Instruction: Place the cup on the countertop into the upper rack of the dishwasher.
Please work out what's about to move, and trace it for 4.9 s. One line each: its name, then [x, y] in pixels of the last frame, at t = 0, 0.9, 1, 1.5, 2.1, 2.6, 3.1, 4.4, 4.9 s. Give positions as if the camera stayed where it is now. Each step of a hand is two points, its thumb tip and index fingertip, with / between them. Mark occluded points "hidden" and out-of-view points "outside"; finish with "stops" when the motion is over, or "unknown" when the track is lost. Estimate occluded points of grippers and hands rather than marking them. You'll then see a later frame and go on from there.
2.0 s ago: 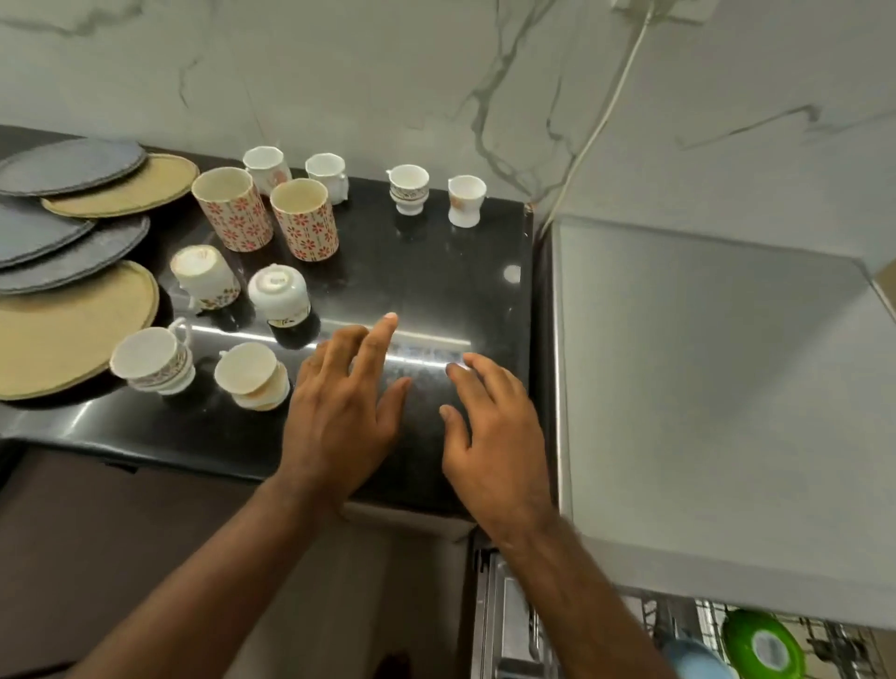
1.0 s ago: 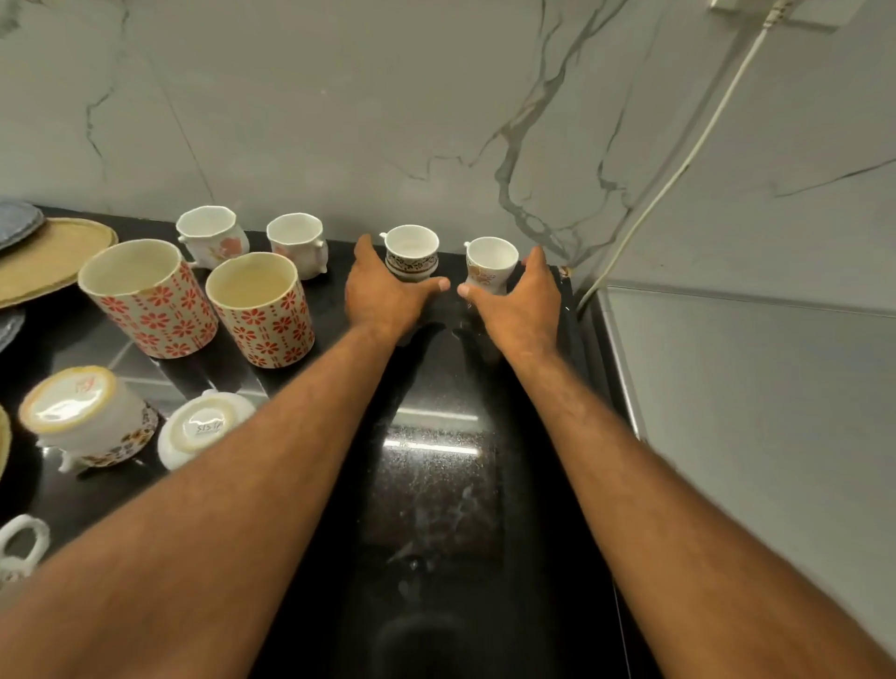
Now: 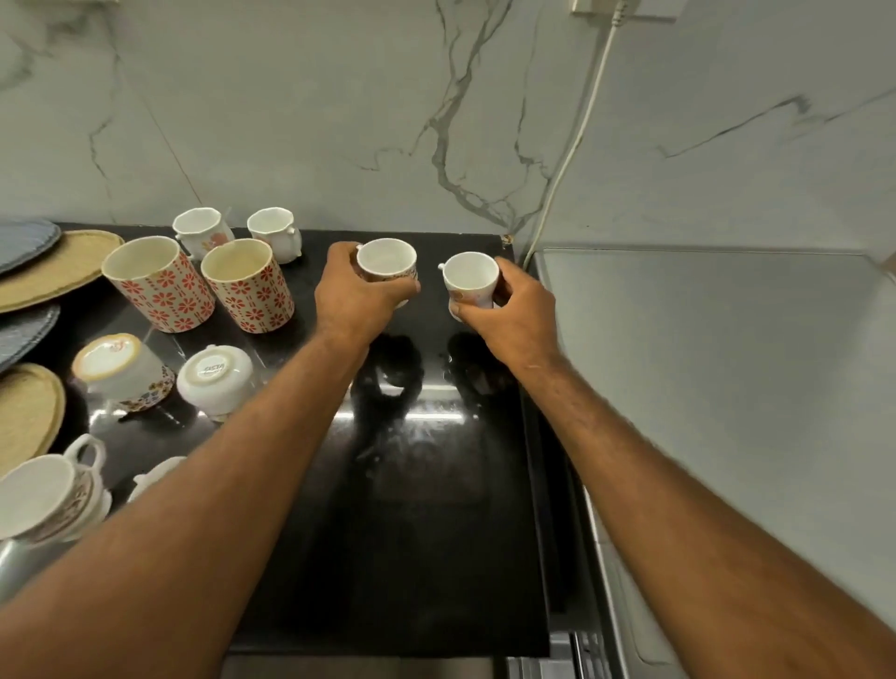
small white teacup with dark patterned band: [388, 265] outside outside outside outside outside outside [760, 655] [772, 651]
small white teacup with orange flower: [470, 281] outside outside outside outside outside hidden outside outside
left hand: [419, 282]/[367, 247] outside/[862, 666] outside outside outside outside outside/[744, 672] outside/[694, 624] outside/[675, 613]
right hand: [447, 301]/[473, 272] outside outside outside outside/[790, 636] outside/[776, 638] outside/[770, 662] [761, 655]/[760, 611] [745, 668]/[752, 606]

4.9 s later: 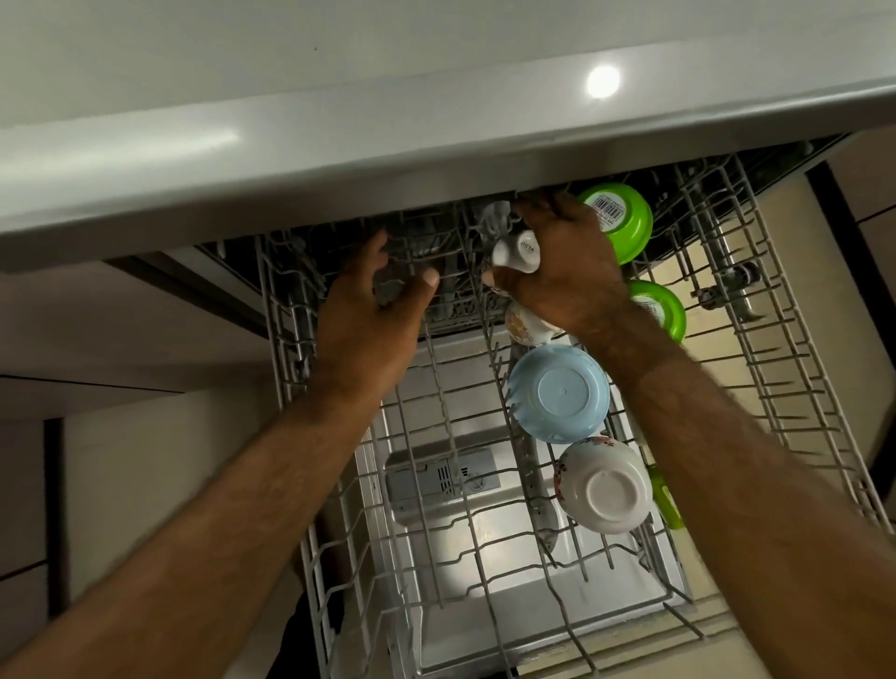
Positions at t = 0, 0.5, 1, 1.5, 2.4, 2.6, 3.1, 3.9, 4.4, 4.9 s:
white patterned teacup with large handle: hidden hidden outside outside outside outside outside hidden [87, 363] [422, 458]
cream teacup with orange pattern: outside outside outside outside outside outside hidden hidden [345, 418] [542, 490]
left hand: [438, 274]/[384, 227] [436, 365]/[350, 249] [174, 564]/outside unknown
right hand: [478, 274]/[508, 214] [468, 339]/[494, 241] [266, 453]/[335, 214] unknown

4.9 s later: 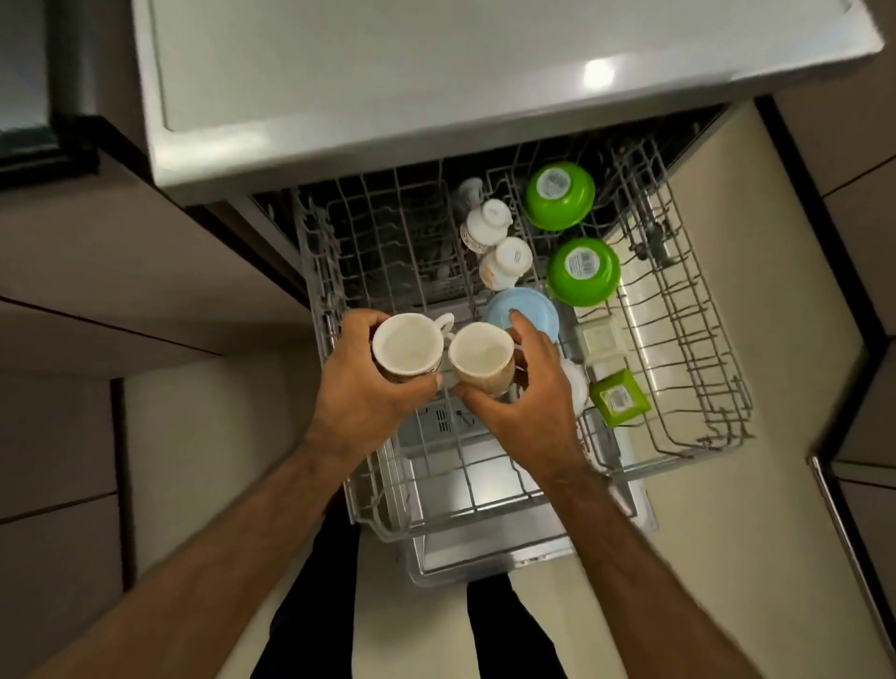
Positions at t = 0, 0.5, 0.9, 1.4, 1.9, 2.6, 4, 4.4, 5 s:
white patterned teacup with large handle: [409, 346] [403, 337] [412, 339] [418, 340] [420, 351] [461, 353] hidden hidden hidden
cream teacup with orange pattern: [483, 357] [483, 424] [478, 428] stops
left hand: [443, 378]/[394, 321] [437, 362]/[390, 318] [441, 362]/[395, 318] [447, 364]/[403, 318] [448, 376]/[410, 324] [448, 333]/[445, 337] [343, 285]/[308, 187] outside outside
right hand: [457, 386]/[510, 315] [467, 442]/[497, 383] [465, 448]/[485, 385] [451, 452]/[478, 393] [445, 446]/[476, 393] [454, 377]/[494, 333] [394, 298]/[411, 242] [60, 142]/[71, 67] outside

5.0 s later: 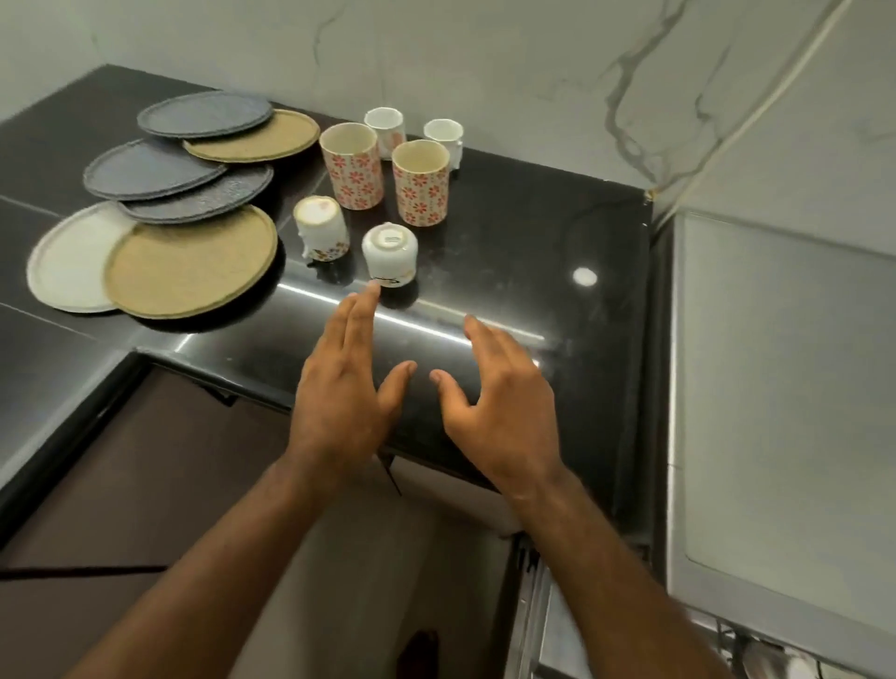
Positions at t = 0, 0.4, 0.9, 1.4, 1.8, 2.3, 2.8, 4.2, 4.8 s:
white floral cup with tan-rimmed base: [322, 228] [322, 228] [330, 218] [392, 275] [569, 454] outside [717, 656] [726, 616] [751, 613]
round white cup: [391, 255] [391, 255] [387, 246] [474, 295] [687, 474] outside outside outside outside
left hand: [412, 362]/[369, 280] [344, 268]/[280, 214] [359, 229]/[315, 196] [431, 279]/[379, 243] [633, 485]/[560, 411] outside outside/[726, 629] [752, 633]/[725, 586] [772, 627]/[746, 602]
right hand: [437, 372]/[470, 318] [360, 295]/[416, 236] [357, 267]/[405, 214] [438, 318]/[505, 250] [643, 512]/[728, 410] outside outside [706, 646]/[759, 607] [717, 614]/[753, 592]

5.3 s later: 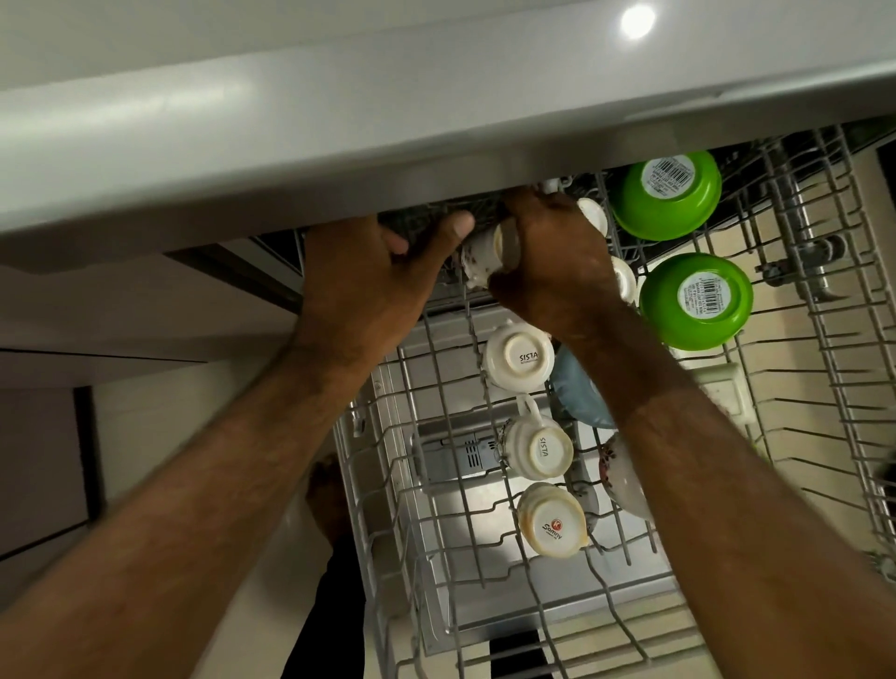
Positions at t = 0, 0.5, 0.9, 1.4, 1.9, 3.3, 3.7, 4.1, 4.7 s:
white floral cup with tan-rimmed base: [489, 255] [481, 274] [493, 269] stops
left hand: [472, 211]/[419, 257] [445, 233]/[396, 204] [433, 341]/[411, 202] [307, 597]/[173, 325] unknown
right hand: [506, 281]/[498, 195] [504, 309]/[466, 213] [493, 342]/[483, 235] [457, 572]/[444, 378] unknown

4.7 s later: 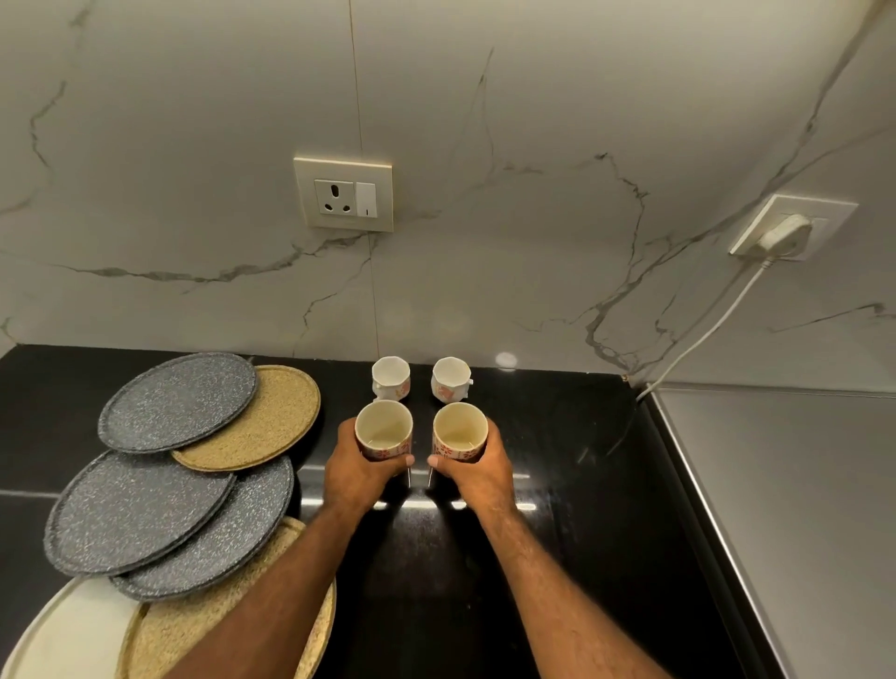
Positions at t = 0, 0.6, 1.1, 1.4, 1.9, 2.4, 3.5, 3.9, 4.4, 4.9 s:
tall red-flowered mug: [384, 431] [407, 489] outside outside outside outside outside outside outside outside
tall red-flowered mug: [459, 433] [508, 493] [638, 655] outside outside outside outside outside outside outside
left hand: [414, 460]/[368, 424] [437, 530]/[392, 473] outside/[476, 672] outside unknown
right hand: [426, 462]/[470, 419] [482, 542]/[518, 483] outside/[674, 642] outside unknown

